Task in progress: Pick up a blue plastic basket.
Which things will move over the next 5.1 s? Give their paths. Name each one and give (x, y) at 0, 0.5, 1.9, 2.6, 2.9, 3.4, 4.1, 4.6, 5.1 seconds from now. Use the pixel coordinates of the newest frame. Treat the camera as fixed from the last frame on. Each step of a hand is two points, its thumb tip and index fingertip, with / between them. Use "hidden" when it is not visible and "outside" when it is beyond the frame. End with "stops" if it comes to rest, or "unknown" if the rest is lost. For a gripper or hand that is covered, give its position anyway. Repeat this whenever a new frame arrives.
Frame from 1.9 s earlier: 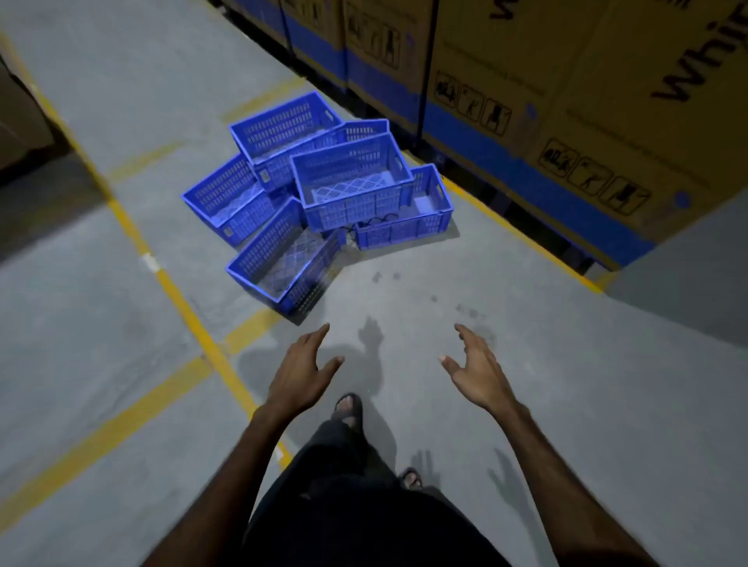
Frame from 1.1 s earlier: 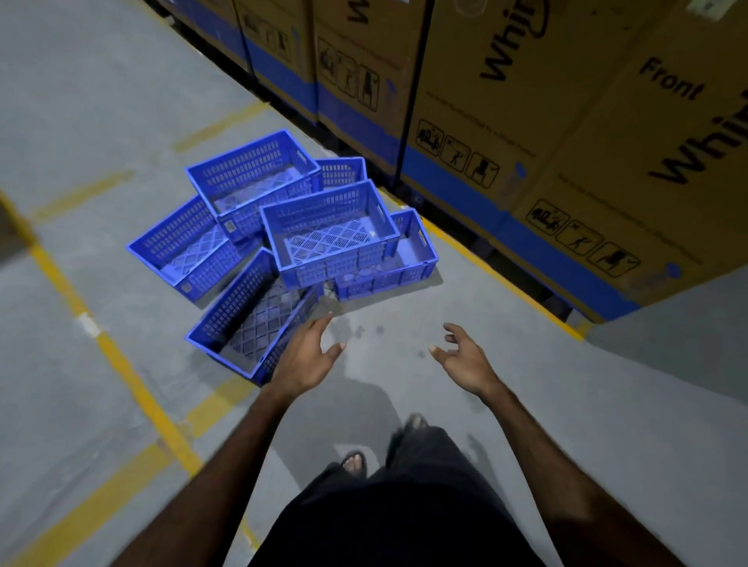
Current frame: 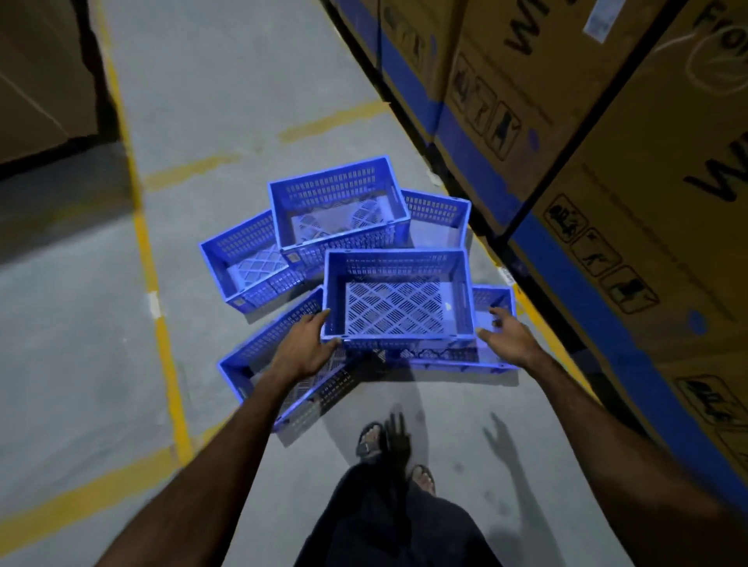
blue plastic basket with lattice bottom: (397, 299) (397, 299) (386, 279) (347, 282) (329, 281) (307, 335) outside outside outside
left hand: (339, 334)/(325, 316) (341, 302)/(333, 295) (292, 274)/(270, 260) (202, 298)/(179, 272) (187, 314)/(174, 295) (177, 440)/(159, 424) outside outside outside
right hand: (475, 329)/(490, 312) (467, 298)/(482, 293) (473, 246)/(476, 242) (460, 223)/(463, 211) (442, 219)/(450, 199) (392, 238)/(392, 224) (148, 502)/(150, 445) outside outside

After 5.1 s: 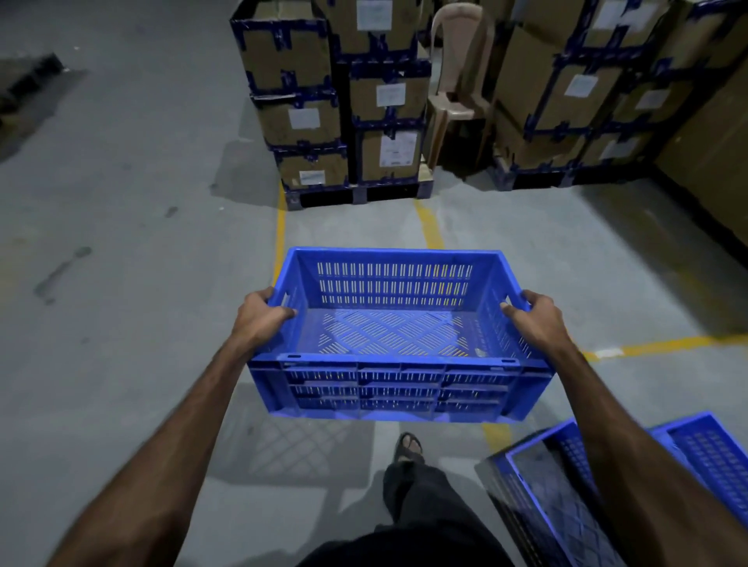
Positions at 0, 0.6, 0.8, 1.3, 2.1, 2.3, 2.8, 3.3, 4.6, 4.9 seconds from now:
blue plastic basket with lattice bottom: (400, 332) (393, 232) (385, 218) (372, 167) (382, 140) (376, 136) (358, 144) (360, 170) (363, 214) (364, 215)
left hand: (291, 312)/(290, 303) (310, 217)/(299, 215) (306, 202)/(298, 202) (306, 149)/(298, 152) (329, 118)/(316, 128) (324, 115)/(315, 123) (308, 130)/(299, 139) (321, 155)/(315, 161) (334, 209)/(322, 204) (334, 211)/(325, 205)
right hand: (502, 305)/(518, 299) (471, 197)/(482, 196) (458, 183)/(467, 183) (432, 137)/(447, 142) (430, 112)/(441, 116) (422, 109)/(433, 114) (400, 119)/(409, 123) (398, 151)/(405, 153) (393, 203)/(399, 200) (394, 203)/(400, 200)

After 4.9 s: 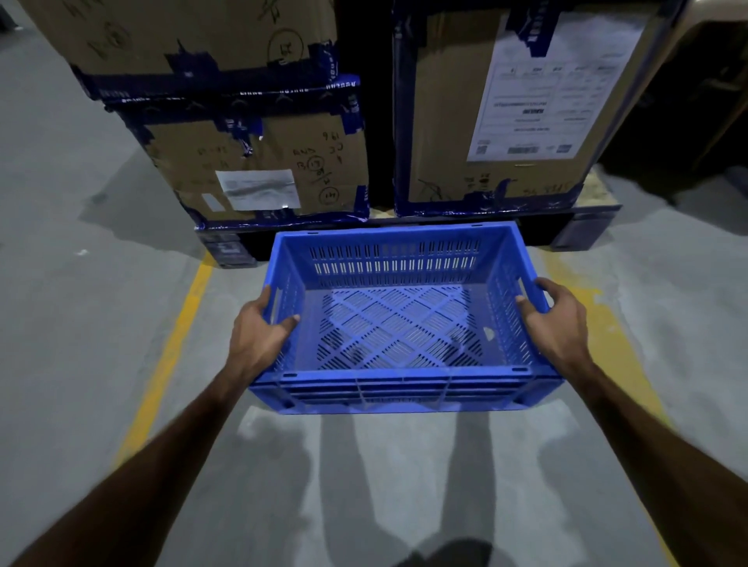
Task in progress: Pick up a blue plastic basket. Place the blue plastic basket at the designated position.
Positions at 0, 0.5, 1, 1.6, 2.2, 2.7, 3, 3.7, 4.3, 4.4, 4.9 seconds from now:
left hand: (298, 311)/(274, 285) (301, 317)/(283, 293) (304, 319)/(281, 299) (238, 412)/(214, 338) unknown
right hand: (520, 296)/(537, 280) (522, 296)/(539, 281) (516, 303)/(534, 285) (622, 357)/(616, 308) unknown

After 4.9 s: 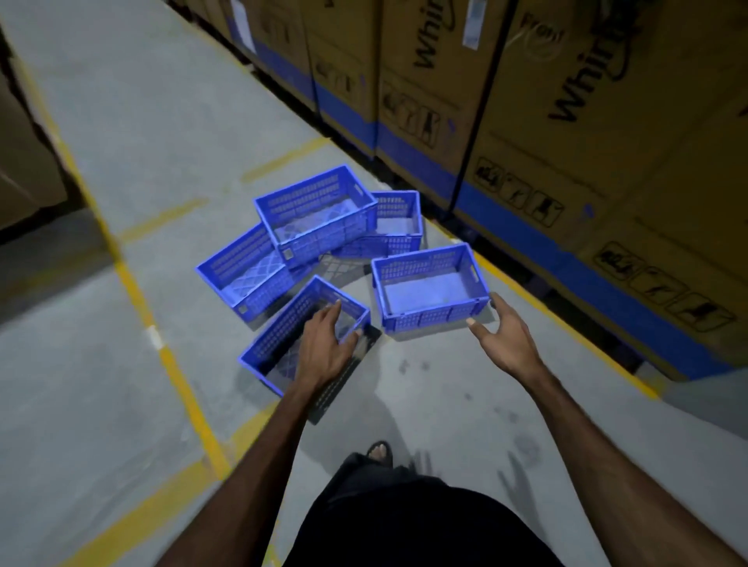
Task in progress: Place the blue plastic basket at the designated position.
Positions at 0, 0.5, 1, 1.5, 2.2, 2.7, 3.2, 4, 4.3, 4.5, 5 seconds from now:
blue plastic basket with solid bottom: (429, 289) (429, 289) (429, 289) (429, 289) (429, 289) (426, 289) (429, 286) (454, 253) (454, 248) (448, 247) (419, 226)
left hand: (360, 330)/(336, 312) (417, 280)/(399, 257) (448, 235)/(418, 229) (434, 243)/(407, 244) (397, 280)/(389, 273) (394, 290)/(377, 276) (394, 287)/(379, 274) (406, 236)/(385, 221) (398, 236)/(384, 218) (388, 231)/(356, 229) (364, 227)/(326, 225)
right hand: (469, 319)/(491, 295) (520, 281)/(544, 265) (532, 225)/(542, 210) (509, 223)/(516, 210) (467, 265)/(471, 259) (465, 274)/(471, 265) (470, 268)/(472, 259) (525, 214)/(531, 200) (542, 201)/(549, 185) (535, 194)/(540, 179) (514, 166)/(507, 152)

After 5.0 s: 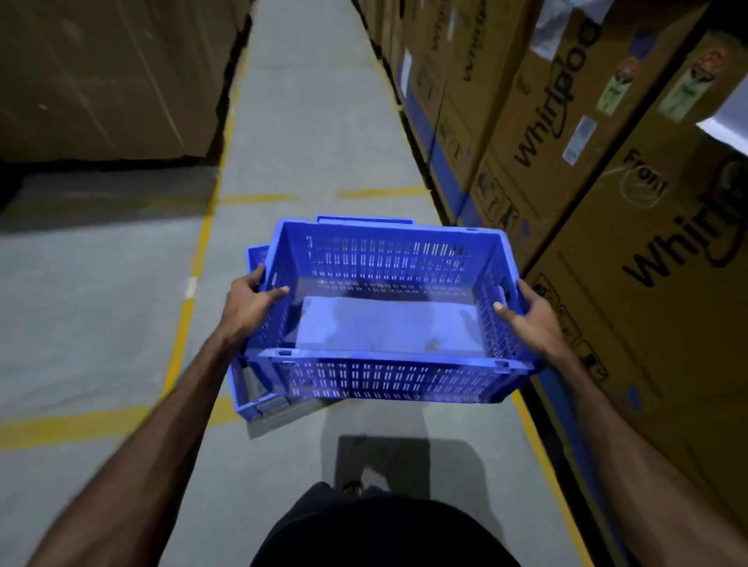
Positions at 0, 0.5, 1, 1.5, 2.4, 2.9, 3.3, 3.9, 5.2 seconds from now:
blue plastic basket with solid bottom: (390, 312) (357, 363) (207, 542) outside outside outside outside outside outside
left hand: (286, 289)/(271, 268) (237, 395)/(229, 379) outside outside outside outside outside outside outside
right hand: (494, 303)/(514, 284) (434, 312)/(440, 289) (270, 395)/(272, 360) (95, 536)/(99, 473) outside outside outside outside outside

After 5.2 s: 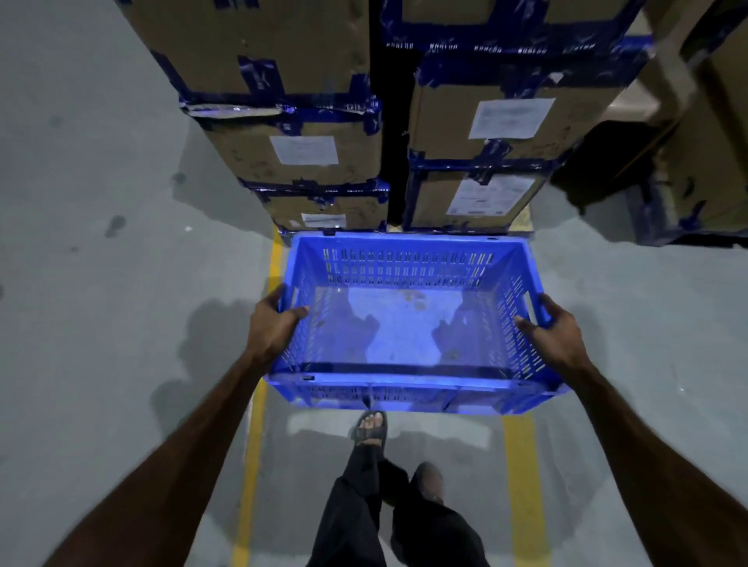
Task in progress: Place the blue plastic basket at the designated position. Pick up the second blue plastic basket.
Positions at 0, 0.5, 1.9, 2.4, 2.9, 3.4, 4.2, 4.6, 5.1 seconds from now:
blue plastic basket with solid bottom: (414, 323) (404, 285) (406, 286) (402, 282) (407, 285) stops
left hand: (308, 309)/(284, 289) (328, 281)/(326, 268) (340, 346)/(326, 316) (336, 349)/(327, 318) (340, 355)/(332, 323) (339, 354)/(336, 321) (338, 354)/(334, 321) (339, 353)/(334, 321) (328, 343)/(324, 317)
right hand: (515, 320)/(537, 299) (477, 283)/(493, 273) (465, 349)/(477, 332) (454, 352)/(473, 332) (458, 346)/(475, 326) (456, 348)/(473, 327) (456, 347)/(474, 327) (459, 347)/(473, 327) (478, 338)/(486, 322)

